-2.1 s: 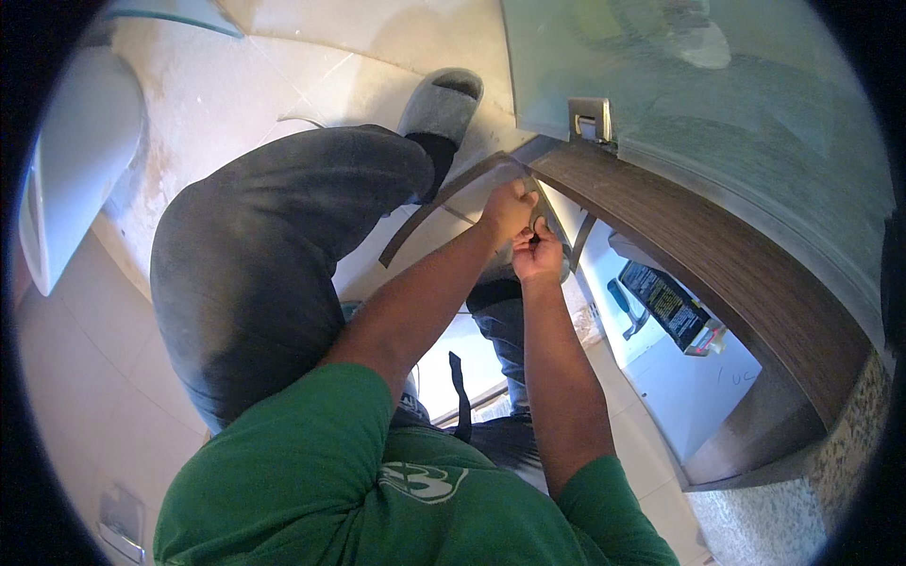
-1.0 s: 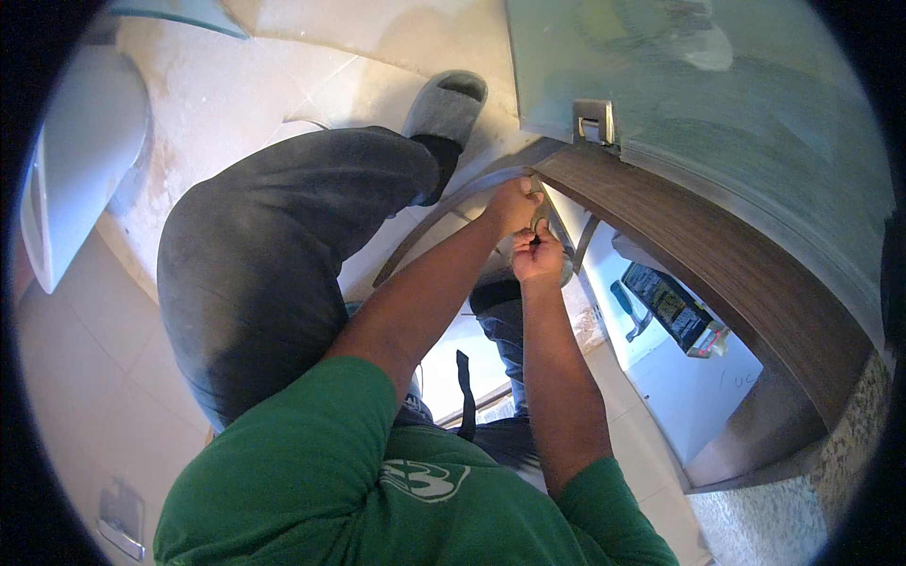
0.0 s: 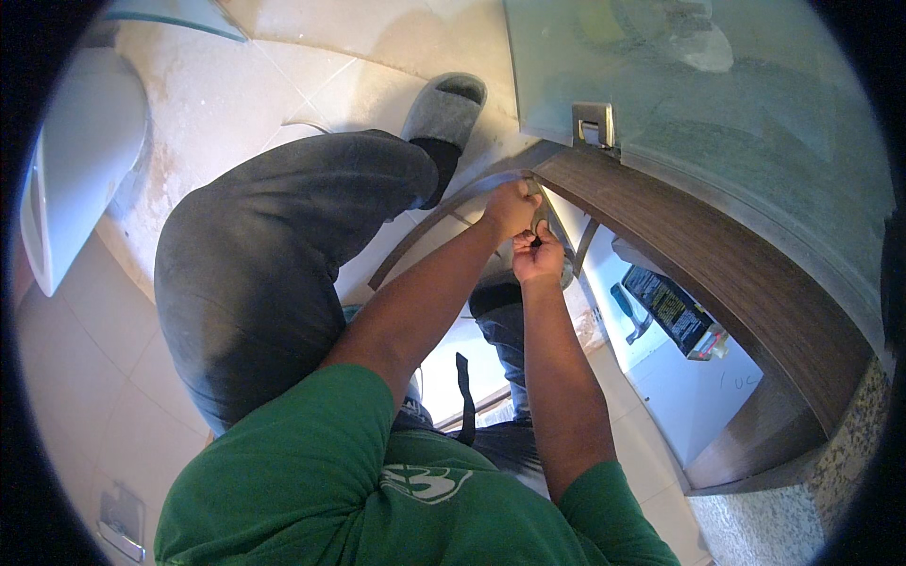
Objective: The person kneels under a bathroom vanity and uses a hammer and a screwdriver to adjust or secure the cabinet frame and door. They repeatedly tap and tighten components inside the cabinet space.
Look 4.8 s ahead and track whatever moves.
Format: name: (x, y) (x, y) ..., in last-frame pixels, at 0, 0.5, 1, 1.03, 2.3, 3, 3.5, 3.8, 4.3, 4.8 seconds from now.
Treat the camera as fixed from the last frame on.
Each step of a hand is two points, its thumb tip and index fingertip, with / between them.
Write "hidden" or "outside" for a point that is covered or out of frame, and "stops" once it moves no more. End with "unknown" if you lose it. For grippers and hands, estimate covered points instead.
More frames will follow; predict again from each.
long brown edge banding strip: (436, 214) (436, 218) (454, 214) (454, 214) (474, 201) (462, 208) (461, 205) (441, 217) stops
left hand: (535, 198)/(527, 198) (542, 198)/(531, 198) (535, 198)/(525, 198) (535, 199)/(525, 198) (538, 194)/(527, 196) (508, 184)/(504, 177) (504, 174)/(496, 170) (532, 188)/(526, 193) stops

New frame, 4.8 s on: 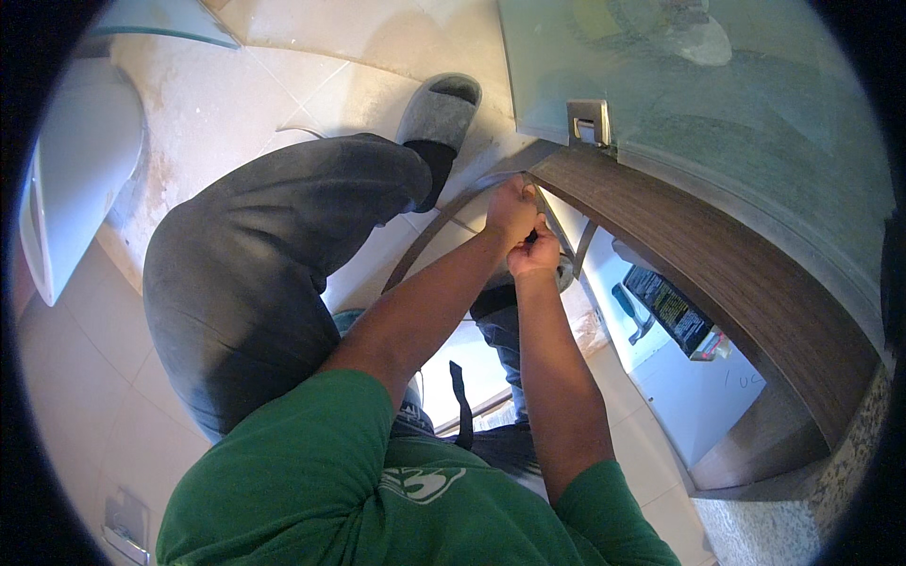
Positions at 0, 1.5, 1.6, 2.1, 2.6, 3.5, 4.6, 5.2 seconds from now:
flat metal scraper blade: (539, 209) (517, 196) (519, 214) (608, 443) (608, 458) (609, 457) (605, 475) (592, 487)
long brown edge banding strip: (439, 222) (450, 204) (445, 219) (451, 216) (462, 290) (471, 294) (464, 288) (464, 288)
left hand: (531, 187)/(526, 192) (498, 162)/(494, 158) (496, 164)/(492, 153) (524, 173)/(522, 164) (517, 168)/(523, 160) (512, 162)/(517, 158) (484, 208)/(473, 197) (478, 297)/(435, 263)
right hand: (542, 211)/(533, 210) (525, 207)/(517, 206) (531, 230)/(522, 230) (619, 442)/(619, 449) (607, 456)/(603, 458) (605, 455)/(601, 457) (603, 454)/(598, 455) (603, 445)/(602, 443)

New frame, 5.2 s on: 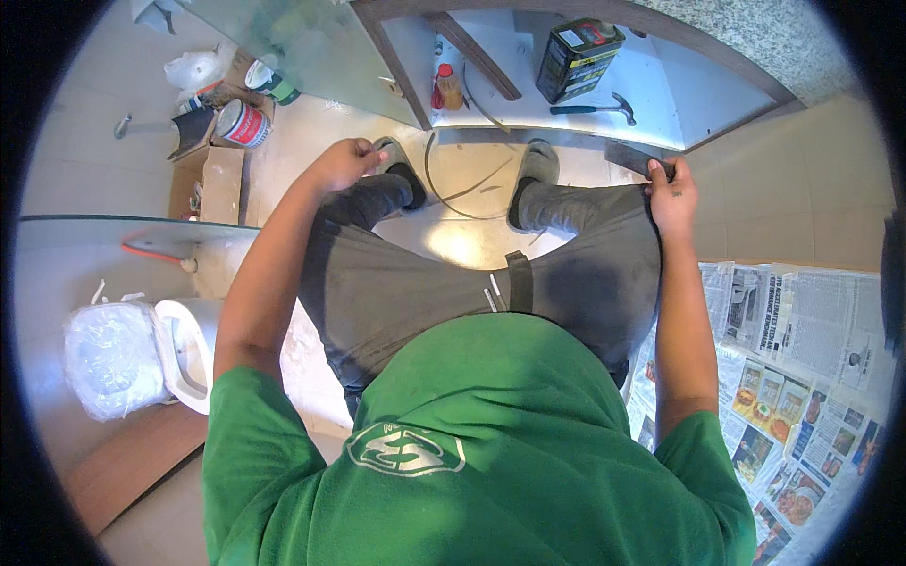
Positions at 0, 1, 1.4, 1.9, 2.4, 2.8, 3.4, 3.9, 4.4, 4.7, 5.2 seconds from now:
claw hammer with teal handle: (595, 109) (595, 109) (595, 109) (595, 109) (595, 109) (595, 109) (616, 116) (643, 124) (559, 174) stops
flat metal scraper blade: (633, 160) (641, 163) (615, 119) (530, 116) stops
left hand: (387, 156)/(372, 169) (402, 192)/(401, 188) (411, 147)/(409, 143) (430, 154)/(423, 151) (420, 150)/(421, 157) (429, 141)/(438, 139) (437, 141)/(446, 140) (442, 138)/(452, 136) (471, 170)/(470, 169) (450, 197)/(451, 197) (457, 224)/(456, 214)
right hand: (653, 161)/(661, 166) (653, 162)/(658, 165) (649, 144)/(648, 142) (560, 127)/(557, 126) (562, 135)/(564, 135) (579, 117)/(582, 116) (607, 119)/(606, 121) (651, 133)/(651, 132) (586, 204)/(590, 180) (574, 209)/(575, 183) (579, 208)/(578, 185)

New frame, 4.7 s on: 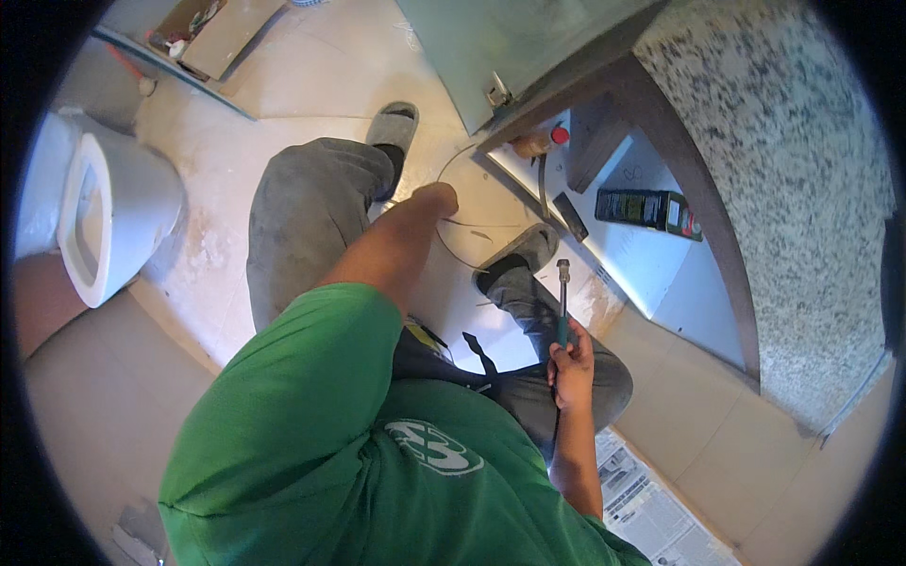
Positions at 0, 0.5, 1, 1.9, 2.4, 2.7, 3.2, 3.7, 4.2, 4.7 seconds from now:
claw hammer with teal handle: (563, 314) (562, 309) (556, 305) (591, 313) (603, 338) (611, 342) (622, 340) (625, 338) (619, 325) (619, 325)
long brown edge banding strip: (439, 233) (439, 233) (431, 218) (522, 232) (598, 301) (556, 306) (628, 178) (612, 162) stops
left hand: (436, 213)/(435, 211) (423, 239)/(427, 227) (425, 243)/(432, 227) (478, 240)/(500, 227) (542, 297)/(538, 286) (562, 266)/(565, 253) (622, 167)/(619, 156) (610, 148)/(609, 139) (603, 146)/(601, 142) (606, 158)/(602, 153)
right hand: (552, 346)/(567, 321) (556, 347)/(566, 322) (554, 343)/(563, 318) (562, 328)/(565, 312) (565, 323)/(564, 315) (570, 323)/(570, 316) (576, 321)/(575, 313) (574, 320)/(573, 314) stops

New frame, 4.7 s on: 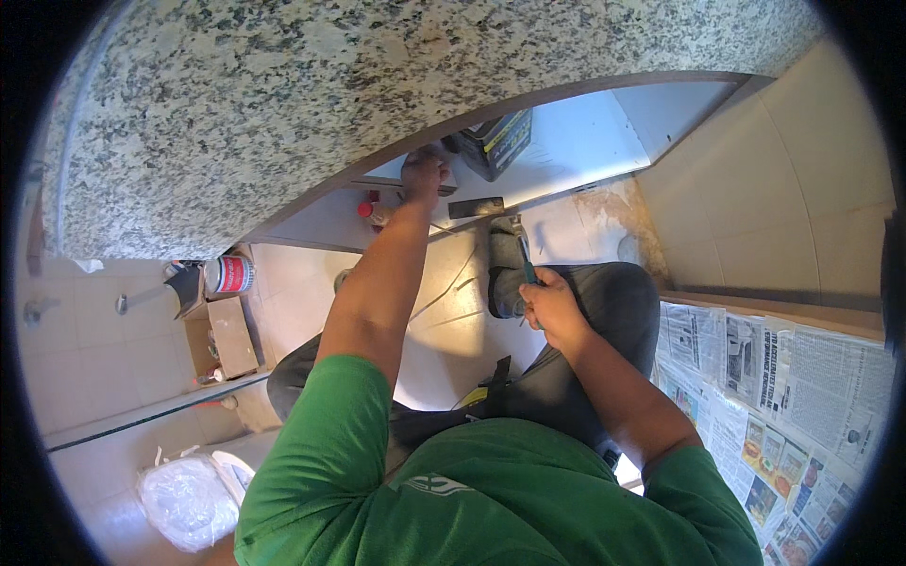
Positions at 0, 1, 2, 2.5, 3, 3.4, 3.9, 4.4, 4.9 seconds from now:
claw hammer with teal handle: (525, 259) (525, 261) (520, 259) (526, 264) (535, 262) (518, 272) (489, 281) (451, 318) (465, 309)
long brown edge banding strip: (444, 146) hidden (460, 162) stops
small thin strip offcut: hidden hidden hidden (438, 294) (385, 254) (316, 233) (308, 241) (312, 239) hidden
left hand: (433, 149)/(432, 148) (422, 132)/(421, 108) (435, 152)/(435, 132) (439, 303)/(432, 296) (400, 258)/(384, 250) (336, 240)/(322, 225) (338, 236)/(328, 240) (346, 232)/(332, 232) (326, 227)/(318, 232)
right hand: (521, 287)/(521, 277) (521, 288)/(520, 283) (518, 291)/(516, 282) (523, 290)/(521, 283) (534, 277)/(538, 284) (523, 288)/(533, 295) (508, 313)/(507, 296) (484, 343)/(487, 340) (486, 337)/(498, 338)

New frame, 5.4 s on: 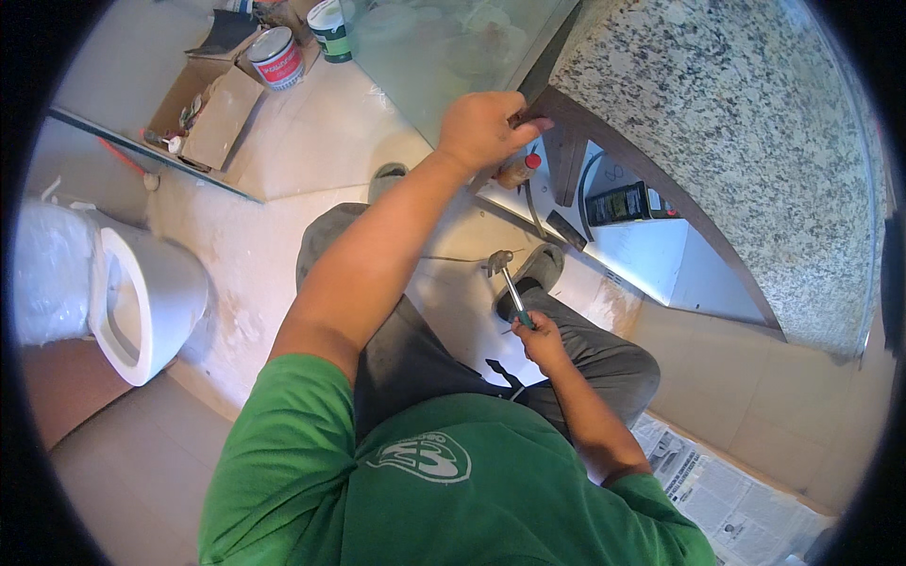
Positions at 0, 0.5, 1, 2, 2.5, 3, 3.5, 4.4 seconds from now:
claw hammer with teal handle: (512, 291) (527, 280) (566, 232) (585, 164) (578, 168) (592, 152) (607, 184) (603, 200)
left hand: (548, 131)/(511, 121) (532, 122)/(522, 116) (524, 131)/(519, 125) (524, 140)/(507, 140) (525, 141)/(511, 135) (523, 139)/(506, 132) (566, 89)/(555, 78) (573, 118)/(548, 83)
right hand: (513, 327)/(516, 328) (524, 317)/(529, 324) (546, 265)/(548, 268) (582, 191)/(596, 200) (581, 188)/(600, 201) (590, 175)/(606, 193) (603, 214)/(609, 214) (606, 228)/(609, 232)

